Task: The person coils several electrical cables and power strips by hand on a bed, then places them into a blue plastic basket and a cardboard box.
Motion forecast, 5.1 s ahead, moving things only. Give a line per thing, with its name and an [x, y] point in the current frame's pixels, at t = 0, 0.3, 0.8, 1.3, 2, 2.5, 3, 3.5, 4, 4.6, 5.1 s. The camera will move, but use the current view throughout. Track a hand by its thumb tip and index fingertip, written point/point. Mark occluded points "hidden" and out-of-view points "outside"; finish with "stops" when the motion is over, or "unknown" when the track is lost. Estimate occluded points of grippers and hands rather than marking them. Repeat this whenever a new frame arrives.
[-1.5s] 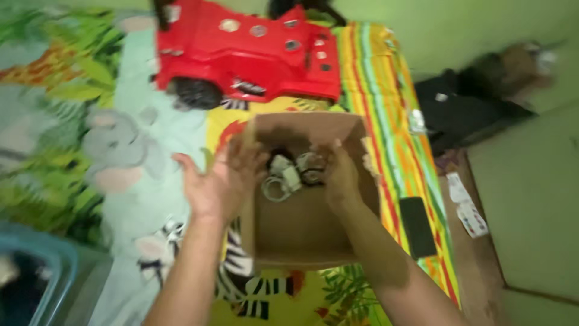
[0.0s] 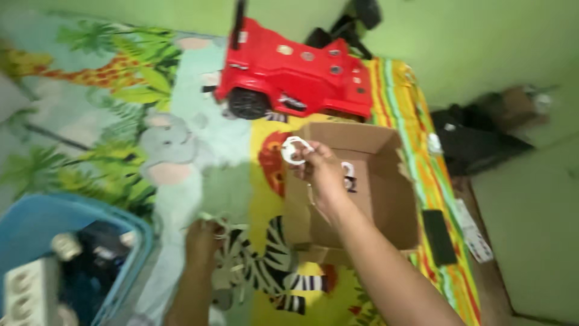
open cardboard box: [351, 190] [351, 190] [351, 190] [351, 190] [351, 190] [351, 190] [351, 190] [351, 190] [351, 190] [344, 188] [305, 188]
blue plastic basket: [71, 267] [71, 267] [71, 267] [71, 267] [71, 267] [71, 267] [71, 267] [71, 267] [71, 267] [40, 292] [88, 266]
small coiled white cable: [295, 150] [343, 181] [348, 199] [348, 199] hidden hidden hidden hidden hidden hidden hidden
coiled white USB cable: [211, 222] [238, 205] [293, 166] [362, 157] [345, 205] stops
bundled white cable: [232, 272] [232, 272] [232, 272] [232, 272] [232, 272] [245, 232] [257, 196] [333, 195] [285, 216] stops
left hand: [212, 222]/[214, 219] [230, 204]/[229, 196] [283, 159]/[284, 150] [327, 123]/[369, 141] [249, 185]/[244, 183] [244, 269]/[228, 257] [245, 195]/[248, 186] [318, 167]/[307, 154] [245, 186]/[210, 162] [144, 237]/[124, 212] [192, 187]/[174, 167]
right hand: [306, 154]/[300, 147] [345, 180]/[341, 179] [362, 151]/[347, 148] [388, 149]/[372, 149] [357, 182]/[357, 183] [276, 187]/[280, 173] [262, 205]/[259, 194] [348, 195]/[342, 183] [390, 166]/[408, 149] [394, 167]/[399, 160] [363, 171]/[364, 162]

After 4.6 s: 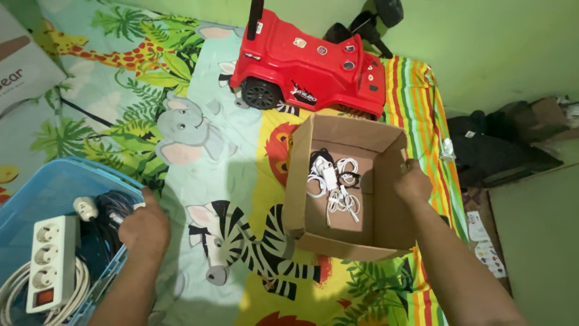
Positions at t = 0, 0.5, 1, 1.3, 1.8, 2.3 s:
open cardboard box: [349, 187] [309, 182] [288, 198] [287, 196] [282, 242] [282, 242]
blue plastic basket: [65, 249] [102, 233] [143, 215] [142, 215] [153, 253] [153, 253]
left hand: [156, 211]/[140, 187] [202, 170]/[188, 150] [229, 137]/[203, 127] [235, 168]/[201, 141] [167, 226]/[178, 214] outside/[91, 259]
right hand: [400, 170]/[407, 163] [368, 170]/[370, 161] [338, 171]/[340, 155] [323, 179]/[349, 159] [296, 201]/[300, 191] [356, 210]/[328, 200]

